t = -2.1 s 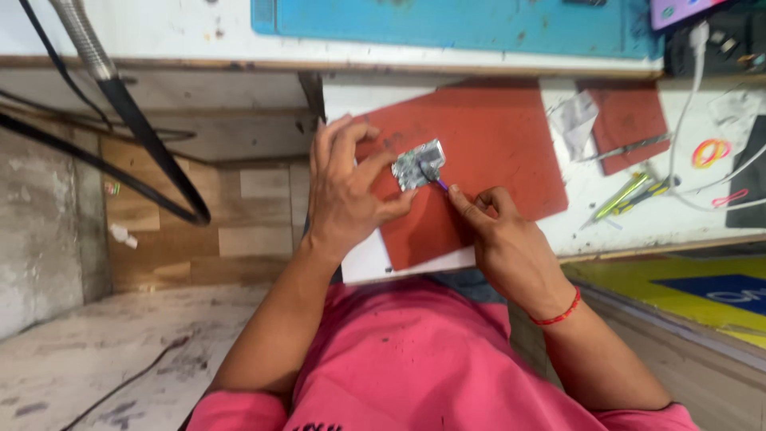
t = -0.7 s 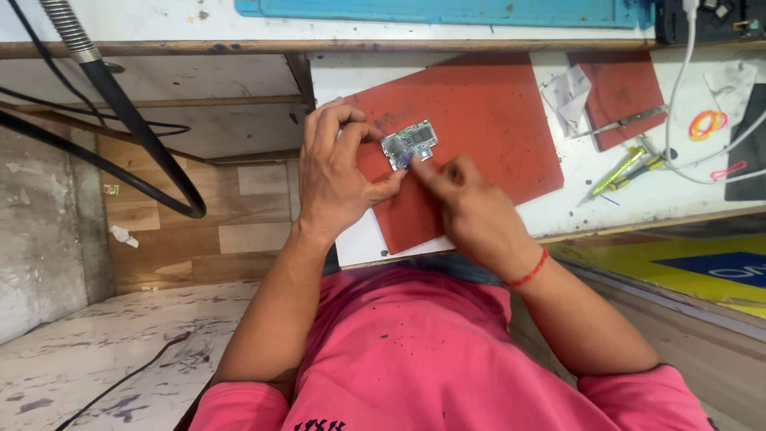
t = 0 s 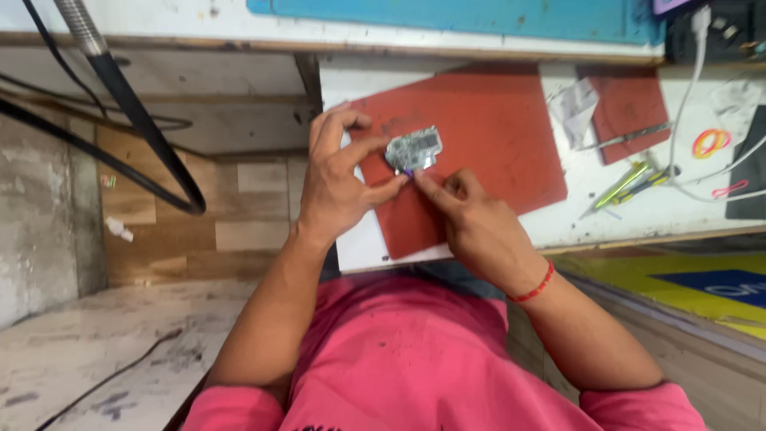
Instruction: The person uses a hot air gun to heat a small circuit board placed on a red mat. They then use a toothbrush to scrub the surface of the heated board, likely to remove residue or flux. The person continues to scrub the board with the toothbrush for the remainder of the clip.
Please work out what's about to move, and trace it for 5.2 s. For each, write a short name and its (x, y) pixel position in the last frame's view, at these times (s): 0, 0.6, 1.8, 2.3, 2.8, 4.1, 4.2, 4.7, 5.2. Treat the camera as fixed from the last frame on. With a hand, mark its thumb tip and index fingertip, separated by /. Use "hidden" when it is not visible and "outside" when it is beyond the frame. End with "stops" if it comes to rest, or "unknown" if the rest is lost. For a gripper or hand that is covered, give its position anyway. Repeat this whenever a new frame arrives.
purple toothbrush: (406, 168) (429, 152) (418, 149) (412, 171) (422, 150) (433, 136) (437, 171) (428, 153) (444, 136)
left hand: (398, 180)/(384, 143) (398, 187)/(390, 139) (400, 176)/(379, 146) (401, 180)/(384, 137) (408, 172)/(396, 131) (419, 167)/(388, 137) (419, 173)/(388, 137) (414, 173)/(388, 143) (414, 180)/(391, 148)
right hand: (456, 205)/(419, 168) (468, 189)/(436, 144) (470, 197)/(434, 159) (462, 210)/(418, 168) (478, 202)/(442, 165) (461, 198)/(443, 154) (471, 197)/(439, 154) (479, 205)/(446, 165) (475, 191)/(455, 148)

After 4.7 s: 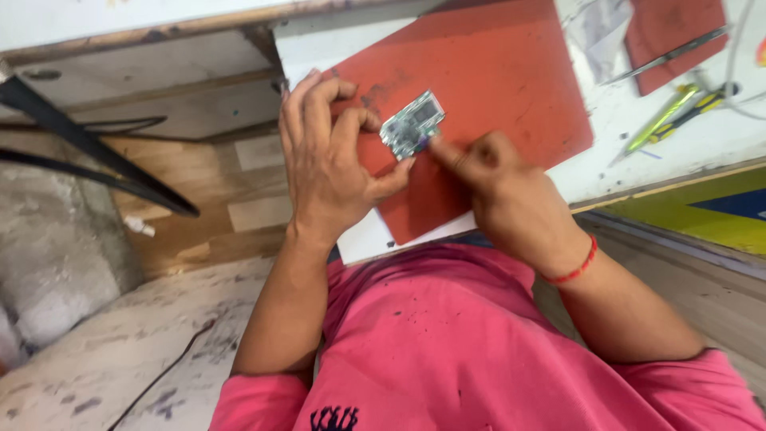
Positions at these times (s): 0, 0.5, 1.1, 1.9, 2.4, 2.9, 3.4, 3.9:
purple toothbrush: (418, 136) (433, 115) (408, 161) (432, 113) (437, 112) (419, 137) (404, 158) (404, 164)
small circuit board: (412, 125) (412, 135) stops
left hand: (404, 161)/(370, 134) (405, 170)/(373, 139) (398, 170)/(372, 142) (400, 170)/(368, 146) (399, 169)/(369, 145) (399, 168)/(371, 145) (394, 171)/(370, 147) (396, 174)/(372, 147)
right hand: (482, 187)/(438, 149) (475, 172)/(447, 127) (472, 197)/(418, 151) (481, 170)/(445, 128) (488, 170)/(454, 126) (477, 185)/(439, 148) (465, 197)/(413, 161) (465, 198)/(418, 158)

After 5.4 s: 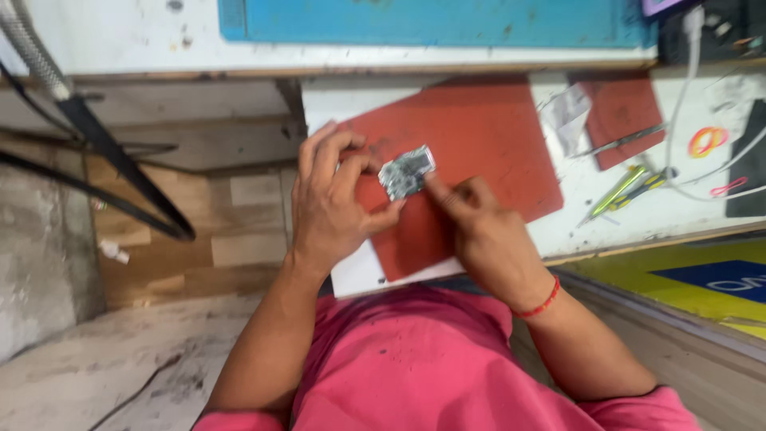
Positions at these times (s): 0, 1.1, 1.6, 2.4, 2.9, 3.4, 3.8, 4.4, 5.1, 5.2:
purple toothbrush: (419, 171) (401, 192) (405, 192) (424, 168) (420, 185) (423, 195) (404, 196) (431, 176) (418, 190) (426, 159)
small circuit board: (406, 172) (410, 175) (413, 170) (411, 173) (408, 188) (411, 195) (412, 189) (410, 190) (407, 180) (404, 182)
left hand: (395, 200)/(373, 174) (395, 204)/(375, 175) (398, 201)/(377, 172) (399, 202)/(374, 175) (395, 220)/(369, 188) (397, 220)/(373, 188) (396, 222)/(373, 191) (400, 219)/(375, 187) (395, 212)/(372, 184) (392, 208)/(370, 182)
right hand: (466, 220)/(430, 178) (454, 230)/(416, 192) (460, 229)/(417, 189) (474, 215)/(438, 175) (466, 223)/(435, 186) (468, 230)/(434, 187) (451, 235)/(414, 194) (472, 223)/(440, 179) (463, 226)/(424, 190) (467, 211)/(440, 169)

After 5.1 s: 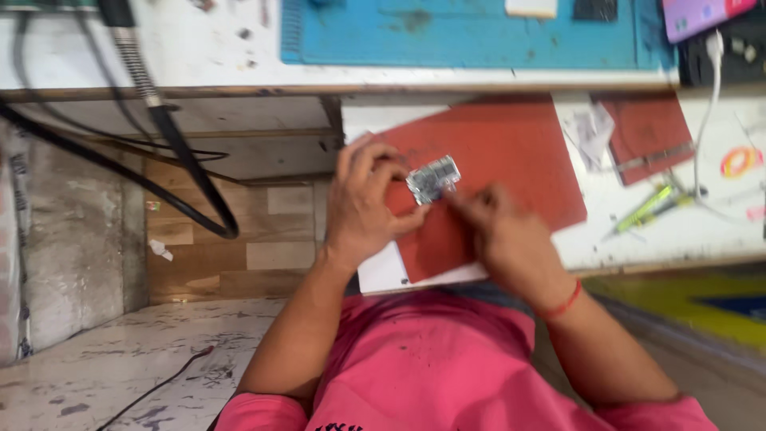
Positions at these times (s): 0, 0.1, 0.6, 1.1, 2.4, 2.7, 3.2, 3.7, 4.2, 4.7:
purple toothbrush: (442, 189) (450, 161) (438, 172) (429, 186) (438, 174) (451, 163) (451, 164) (452, 151) (436, 188) (432, 187)
right hand: (483, 223)/(447, 188) (488, 209)/(463, 170) (486, 213)/(453, 176) (479, 219)/(442, 185) (473, 212)/(442, 176) (479, 208)/(461, 169) (484, 209)/(464, 166) (485, 206)/(467, 165) (476, 224)/(445, 183) (470, 228)/(441, 184)

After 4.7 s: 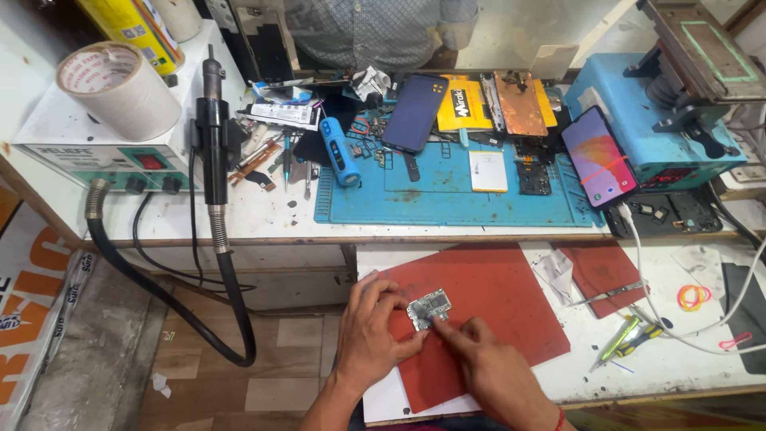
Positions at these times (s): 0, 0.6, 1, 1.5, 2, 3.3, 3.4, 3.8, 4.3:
purple toothbrush: (429, 315) (424, 319) (445, 290) (443, 290) (435, 286) (416, 303) (429, 297) (419, 317) (414, 318)
right hand: (465, 352)/(436, 312) (463, 354)/(433, 316) (477, 333)/(458, 299) (468, 325)/(448, 294) (464, 322)/(441, 292) (463, 338)/(429, 309) (466, 331)/(433, 300) (459, 344)/(421, 315) (456, 345)/(419, 316)

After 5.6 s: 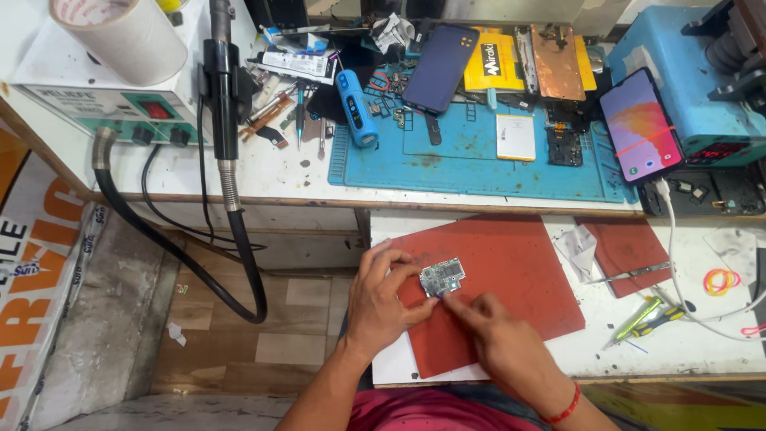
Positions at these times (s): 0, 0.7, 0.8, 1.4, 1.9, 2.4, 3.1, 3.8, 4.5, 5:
purple toothbrush: (439, 291) (457, 261) (439, 285) (445, 257) (450, 260) (454, 258) (447, 256) (440, 273) (448, 270) (446, 257)
right hand: (479, 320)/(451, 282) (490, 310)/(460, 274) (485, 313)/(453, 279) (481, 304)/(450, 270) (477, 306)/(454, 271) (486, 310)/(460, 273) (481, 301)/(452, 269) (487, 306)/(456, 270) (479, 302)/(450, 260) (469, 310)/(447, 270)

